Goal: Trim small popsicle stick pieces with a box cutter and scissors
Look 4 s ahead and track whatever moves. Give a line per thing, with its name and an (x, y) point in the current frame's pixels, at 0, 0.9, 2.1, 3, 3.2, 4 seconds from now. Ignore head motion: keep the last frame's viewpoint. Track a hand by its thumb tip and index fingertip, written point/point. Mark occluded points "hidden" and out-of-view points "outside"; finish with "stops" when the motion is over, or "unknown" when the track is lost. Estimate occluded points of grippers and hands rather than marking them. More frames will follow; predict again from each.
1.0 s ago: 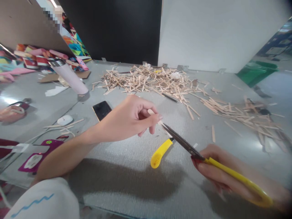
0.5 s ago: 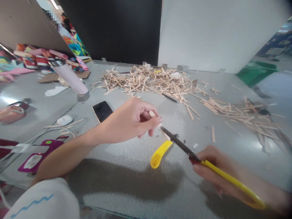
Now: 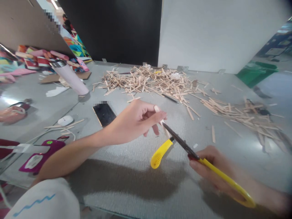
yellow and red scissors: (199, 160) (196, 158) (192, 161) (210, 156) (208, 155) (203, 159)
small popsicle stick piece: (160, 116) (158, 121) (157, 128) (170, 111) (169, 112) (173, 117)
left hand: (168, 115)/(163, 127) (164, 119)/(159, 131) (169, 125)/(157, 138) (165, 112)/(169, 113) (166, 114)/(169, 113) (170, 119)/(165, 119)

